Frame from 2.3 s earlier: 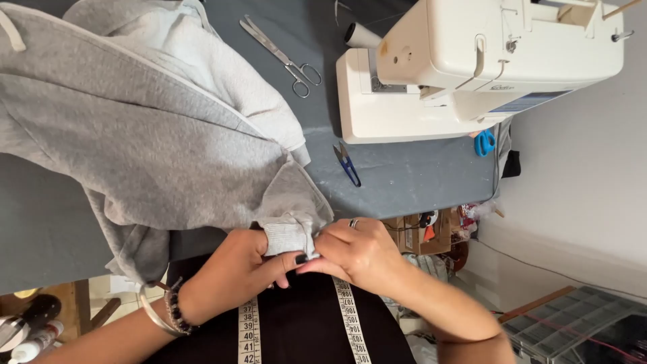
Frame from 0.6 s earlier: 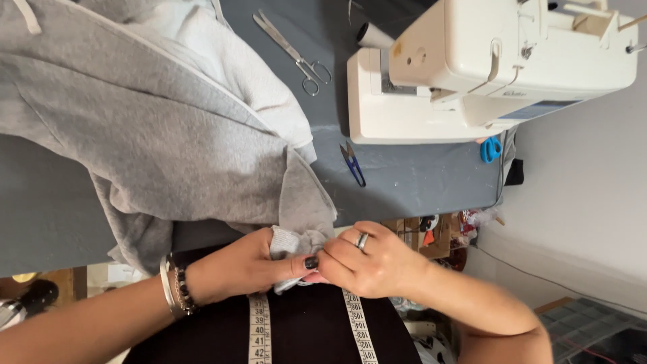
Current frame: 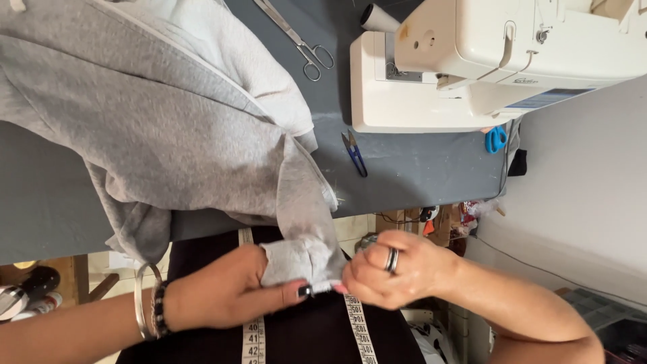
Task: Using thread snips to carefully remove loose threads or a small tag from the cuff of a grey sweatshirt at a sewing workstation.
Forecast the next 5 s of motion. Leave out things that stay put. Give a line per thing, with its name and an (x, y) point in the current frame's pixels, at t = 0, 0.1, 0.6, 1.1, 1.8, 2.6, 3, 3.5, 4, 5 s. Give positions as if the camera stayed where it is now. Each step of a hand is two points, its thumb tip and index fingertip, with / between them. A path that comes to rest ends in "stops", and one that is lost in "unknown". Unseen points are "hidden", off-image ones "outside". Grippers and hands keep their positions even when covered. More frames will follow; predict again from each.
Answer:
grey sweatshirt: (167, 121) (167, 119) (169, 113) (186, 115) (179, 114) (195, 114) stops
blue thread snips: (355, 154) (355, 154) (355, 154) (355, 154) (389, 175) (347, 242) (346, 243) (343, 244) (342, 246) (340, 252)
left hand: (302, 293)/(257, 302) (302, 276)/(276, 293) (310, 228)/(293, 253) (312, 217)/(301, 243) (313, 224)/(315, 241) (317, 232)/(308, 249) (317, 232)/(304, 246) (317, 233)/(291, 246) (316, 236)/(289, 245) (322, 250)/(297, 259)
right hand: (338, 279)/(351, 276) (346, 250)/(346, 258) (332, 209)/(341, 209) (354, 197)/(343, 201) (385, 188)/(377, 180) (364, 255)/(343, 258) (359, 251)/(342, 258) (357, 252)/(338, 258) (355, 252)/(340, 264) (344, 257)/(344, 273)

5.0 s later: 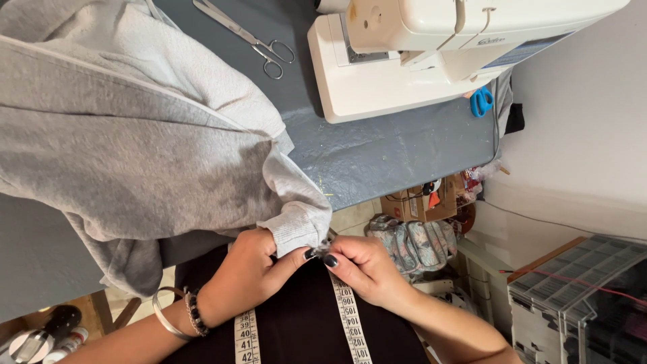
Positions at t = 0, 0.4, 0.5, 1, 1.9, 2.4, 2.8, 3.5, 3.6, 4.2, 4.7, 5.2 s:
blue thread snips: (326, 252) (326, 252) (329, 244) (328, 250) (330, 253) (347, 244) (340, 243) (338, 217) (338, 214) (326, 244) stops
left hand: (306, 253)/(283, 266) (298, 246)/(268, 264) (297, 247)/(267, 265) (299, 247)/(260, 263) (309, 253)/(299, 276) (304, 244)/(303, 249) (296, 245)/(280, 274) (299, 243)/(291, 256) (299, 243)/(287, 263) (293, 235)/(256, 260) (295, 238)/(258, 260) (297, 243)/(275, 258)
right hand: (327, 257)/(332, 271) (333, 258)/(335, 268) (338, 250)/(339, 266) (333, 258)/(332, 270) (332, 255)/(342, 272) (319, 254)/(321, 230) (333, 218)/(332, 218) (313, 228)/(317, 223) (313, 227)/(317, 221) (335, 249)/(325, 253) (333, 242)/(324, 254) (324, 246)/(331, 263)

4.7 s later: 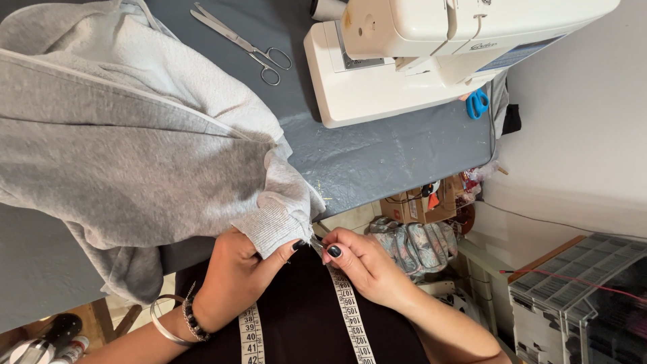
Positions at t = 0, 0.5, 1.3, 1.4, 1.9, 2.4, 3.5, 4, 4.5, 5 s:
grey sweatshirt: (144, 151) (143, 151) (141, 150) (141, 150) (138, 152) (140, 153) (133, 153) (125, 153) (112, 158) (107, 161)
blue thread snips: (322, 248) (321, 246) (343, 256) (335, 278) (335, 283) (334, 250) (338, 203) (354, 209) (334, 251) (344, 225)
left hand: (294, 244)/(258, 266) (296, 249)/(275, 264) (293, 247)/(277, 257) (289, 244)/(293, 231) (285, 241)/(275, 256) (295, 246)/(272, 261) (293, 254)/(289, 251) (276, 239)/(267, 251) (275, 223)/(250, 243) (280, 238)/(280, 233)
right hand: (332, 248)/(324, 259) (323, 251)/(331, 268) (321, 246)/(326, 240) (320, 263)/(321, 250) (324, 267)/(324, 257) (321, 239)/(322, 228) (323, 206)/(322, 195) (329, 208)/(326, 204) (304, 256)/(311, 254) (312, 232)/(316, 225)

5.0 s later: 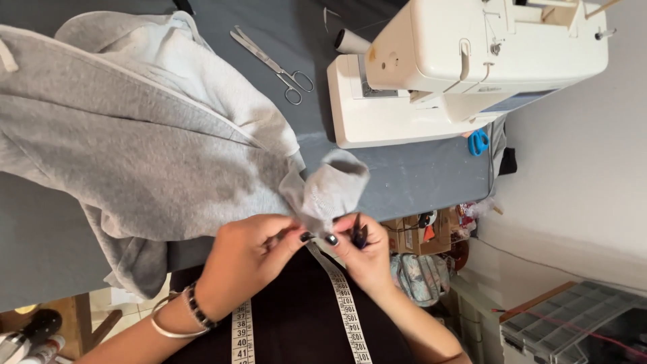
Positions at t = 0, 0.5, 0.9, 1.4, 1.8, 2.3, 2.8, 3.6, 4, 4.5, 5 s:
grey sweatshirt: (157, 150) (171, 149) (178, 148) (177, 147) (172, 148) (180, 148) (182, 148) (187, 143) (184, 148) (184, 148) (189, 147)
blue thread snips: (359, 234) (363, 249) (354, 248) (360, 233) (344, 227) (341, 260) (339, 260) (334, 260) (357, 252) (357, 266) (364, 254)
left hand: (302, 237)/(300, 234) (322, 240)/(317, 233) (321, 245)/(324, 231) (319, 250)/(324, 245) (320, 250)/(320, 252) (311, 246)/(311, 250) (313, 246)/(313, 253) (322, 249)/(321, 255) (314, 247)/(316, 243) (321, 261)/(316, 257) (321, 260)/(317, 262)
right hand: (328, 238)/(333, 231) (337, 244)/(349, 220) (338, 239)/(343, 220) (342, 226)/(350, 215) (322, 233)/(324, 223) (357, 261)/(332, 277) (352, 259)/(330, 279) (339, 261)/(339, 281) (331, 252)/(340, 229) (339, 265)/(343, 248) (366, 247)/(354, 235)

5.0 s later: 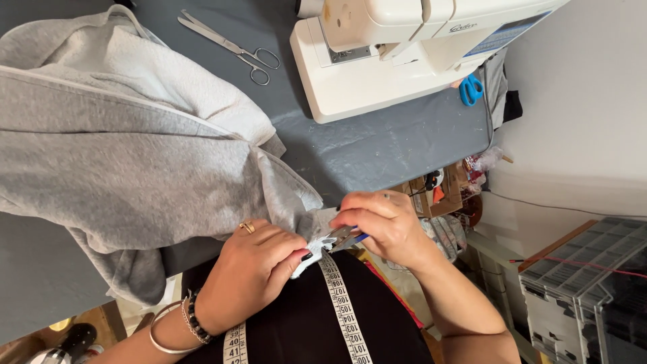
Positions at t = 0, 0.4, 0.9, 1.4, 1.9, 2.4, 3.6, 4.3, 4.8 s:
blue thread snips: (346, 239) (346, 253) (337, 260) (344, 280) (377, 267) (359, 272) (345, 242) (336, 237) (335, 236)
left hand: (304, 251)/(301, 253) (308, 250)/(309, 242) (305, 245)/(304, 242) (320, 267)/(305, 262) (297, 268)/(277, 282) (316, 255)/(291, 250) (300, 248)/(306, 235) (310, 234)/(316, 222) (311, 234)/(317, 224)
right hand: (345, 232)/(335, 219) (319, 256)/(326, 226) (341, 240)/(329, 232) (330, 257)/(331, 252) (364, 244)/(368, 241) (339, 250)/(345, 242) (331, 233)/(336, 220) (347, 244)/(328, 251) (348, 241)/(332, 255)

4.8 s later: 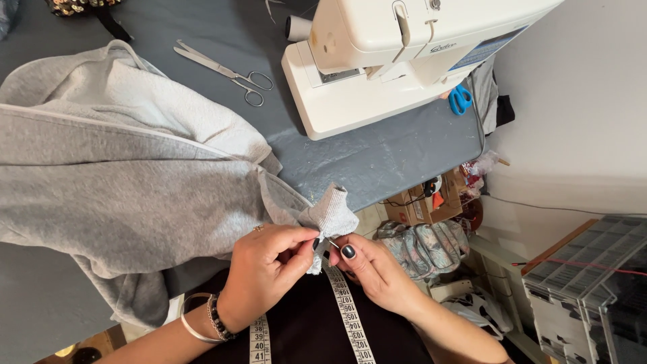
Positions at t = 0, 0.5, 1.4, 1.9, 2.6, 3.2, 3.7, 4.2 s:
blue thread snips: (335, 246) (331, 248) (334, 257) (342, 267) (362, 262) (356, 266) (340, 291) (349, 329)
left hand: (311, 245)/(316, 235) (313, 244)/(318, 236) (313, 256)/(320, 251) (308, 257)/(315, 256) (303, 258)/(300, 263) (330, 281)/(309, 241) (301, 272)/(298, 282) (304, 319)/(298, 315)
right hand: (347, 250)/(332, 264) (339, 252)/(333, 263) (340, 259)/(343, 279) (349, 270)/(350, 288) (349, 235)/(359, 235) (339, 244)/(346, 237) (345, 289)/(350, 266) (343, 296)/(355, 300)

